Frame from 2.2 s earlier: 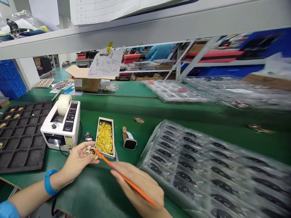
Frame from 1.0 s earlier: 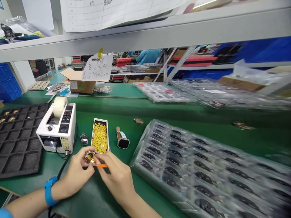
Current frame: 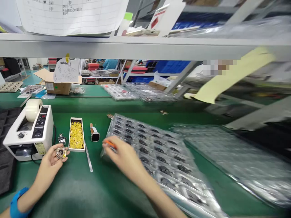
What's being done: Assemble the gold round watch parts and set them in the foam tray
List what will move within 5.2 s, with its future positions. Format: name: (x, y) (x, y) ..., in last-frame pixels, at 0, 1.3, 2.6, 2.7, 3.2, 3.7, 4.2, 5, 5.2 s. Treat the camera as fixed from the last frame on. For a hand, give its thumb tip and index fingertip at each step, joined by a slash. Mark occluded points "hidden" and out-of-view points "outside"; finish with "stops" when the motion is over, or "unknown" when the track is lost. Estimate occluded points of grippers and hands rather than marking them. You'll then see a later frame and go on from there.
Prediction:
orange plastic pry stick: (110, 144) (146, 147) (81, 152) (79, 152) (78, 149) (85, 165) (83, 163) (82, 163) (89, 158)
gold round watch case: (61, 153) (64, 155) (68, 156) (67, 156) (68, 156) (66, 156) (66, 160) (65, 160) (65, 162)
dark round watch disc with flex cable: hidden hidden (69, 156) (68, 155) (68, 153) (66, 152) (66, 157) (65, 157) (65, 161)
left hand: (67, 158)/(63, 146) (66, 158)/(69, 147) (72, 159)/(72, 149) (71, 155)/(71, 149) (70, 154)/(71, 152) (69, 153)/(66, 154) (69, 157)/(71, 152) (69, 158)/(71, 154) (69, 156)/(65, 159)
right hand: (106, 145)/(102, 145) (123, 148)/(122, 150) (72, 152)/(72, 157) (71, 153)/(71, 158) (70, 151)/(71, 156) (72, 160)/(66, 157) (71, 159)/(67, 158) (70, 159)/(65, 158) (74, 152)/(72, 154)

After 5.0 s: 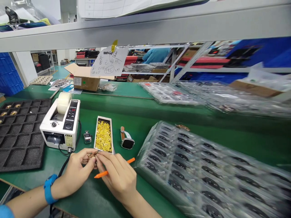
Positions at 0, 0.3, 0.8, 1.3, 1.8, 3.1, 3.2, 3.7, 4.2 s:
orange plastic pry stick: (115, 168) (125, 165) (111, 180) (116, 165) (116, 164) (120, 163) (120, 163) (118, 162) (114, 169)
gold round watch case: (92, 157) (93, 160) (91, 162) (94, 158) (94, 153) (111, 160) (110, 160) (107, 160) (103, 165)
dark round watch disc with flex cable: (92, 155) (93, 159) (90, 160) (94, 156) (95, 152) (107, 160) (107, 160) (104, 159) (101, 164)
left hand: (97, 157)/(99, 153) (99, 155)/(92, 156) (97, 167)/(92, 164) (100, 156)/(94, 165) (84, 159)/(84, 149) (104, 159)/(104, 169) (104, 159)/(104, 169) (99, 156)/(92, 164) (114, 171)/(116, 159)
right hand: (99, 159)/(94, 156) (106, 153)/(102, 155) (99, 163)/(104, 177) (102, 154)/(110, 172) (99, 155)/(101, 164) (116, 158)/(113, 166) (115, 158)/(113, 166) (113, 158)/(112, 166) (111, 159)/(105, 164)

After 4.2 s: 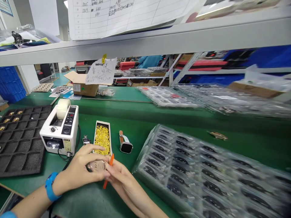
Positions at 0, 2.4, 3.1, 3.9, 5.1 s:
orange plastic pry stick: (109, 171) (131, 148) (124, 173) (116, 179) (110, 169)
gold round watch case: (97, 167) (141, 126) stops
gold round watch case: hidden (53, 160) (95, 150) (97, 154) (98, 163)
left hand: (109, 174)/(112, 162) (57, 150)/(52, 147) (97, 152)/(97, 143) (99, 155)/(99, 146) (99, 170)/(107, 156)
right hand: (105, 161)/(101, 167) (137, 135)/(120, 143) (113, 166)/(106, 166) (111, 172)/(99, 163) (106, 161)/(102, 164)

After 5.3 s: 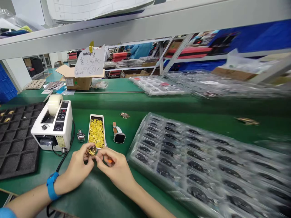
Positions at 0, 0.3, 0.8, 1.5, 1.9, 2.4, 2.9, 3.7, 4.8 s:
orange plastic pry stick: (110, 161) (115, 155) (189, 137) (189, 142) (189, 144) (107, 141) (109, 142) (119, 138) (122, 168)
gold round watch case: (91, 151) (83, 145) (82, 145) (83, 146) (83, 145) (87, 144) (87, 145) (88, 133) (90, 138)
dark round watch disc with flex cable: hidden hidden hidden hidden hidden (93, 144) (93, 144) (104, 139) (99, 153)
left hand: (91, 158)/(95, 145) (89, 150)/(85, 138) (87, 150)/(85, 138) (88, 153)/(87, 141) (87, 151)/(86, 139) (89, 148)/(89, 139) (91, 148)/(90, 138) (90, 137)/(94, 139) (92, 141)/(91, 131)
right hand: (98, 155)/(100, 161) (102, 144)/(105, 149) (168, 136)/(166, 138) unknown

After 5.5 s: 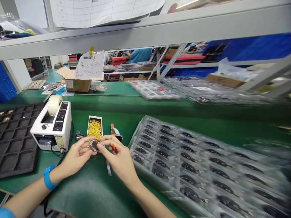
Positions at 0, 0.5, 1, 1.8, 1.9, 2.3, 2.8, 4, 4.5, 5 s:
orange plastic pry stick: (114, 148) (108, 148) (104, 147) (110, 158) (110, 157) (109, 158) (108, 158) (109, 159) (112, 155) (105, 161)
gold round watch case: (94, 145) (93, 146) (91, 147) (92, 151) (91, 151) (90, 151) (90, 151) (91, 153) (89, 155) (88, 156)
dark round watch disc with flex cable: (95, 145) (93, 146) (92, 144) hidden hidden hidden hidden hidden (89, 154) (88, 154)
left hand: (96, 151)/(97, 139) (98, 150)/(95, 141) (96, 146)/(92, 143) (98, 148)/(95, 145) (98, 149)/(96, 144) (96, 151)/(97, 144) (95, 152)/(97, 146) (93, 152)/(98, 146) (95, 149)/(89, 150) (95, 156)/(89, 156)
right hand: (99, 144)/(98, 148) (97, 145)/(98, 150) (95, 144)/(94, 148) (98, 148)/(93, 146) (98, 148)/(93, 147) (97, 151)/(93, 148) (96, 151)/(93, 149) (97, 152)/(94, 150) (101, 147)/(99, 149) (94, 153)/(100, 165)

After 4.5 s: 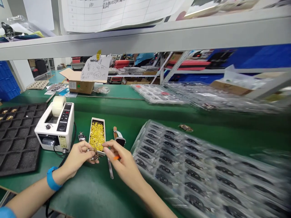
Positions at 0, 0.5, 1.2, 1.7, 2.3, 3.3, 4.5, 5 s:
orange plastic pry stick: (116, 157) (109, 164) (112, 161) (111, 158) (111, 159) (115, 152) (111, 166) (121, 158)
gold round watch case: (93, 157) (91, 158) (94, 151) (94, 154) (95, 155) (102, 146) (97, 157) (99, 149)
dark round watch disc with flex cable: (93, 156) (91, 156) (94, 150) (94, 152) (95, 152) (102, 146) hidden (99, 149)
left hand: (99, 151)/(93, 151) (98, 158)/(92, 157) (97, 148)/(95, 155) (99, 153)/(95, 156) (100, 152)/(93, 156) (88, 139)/(91, 143) (92, 160)/(100, 159) (50, 139)/(51, 144)
right hand: (105, 149)/(102, 151) (98, 154)/(104, 168) (100, 151)/(104, 165) (97, 154)/(100, 163) (95, 153)/(99, 160) (105, 145)/(108, 154) (100, 151)/(100, 160) (100, 152)/(105, 159)

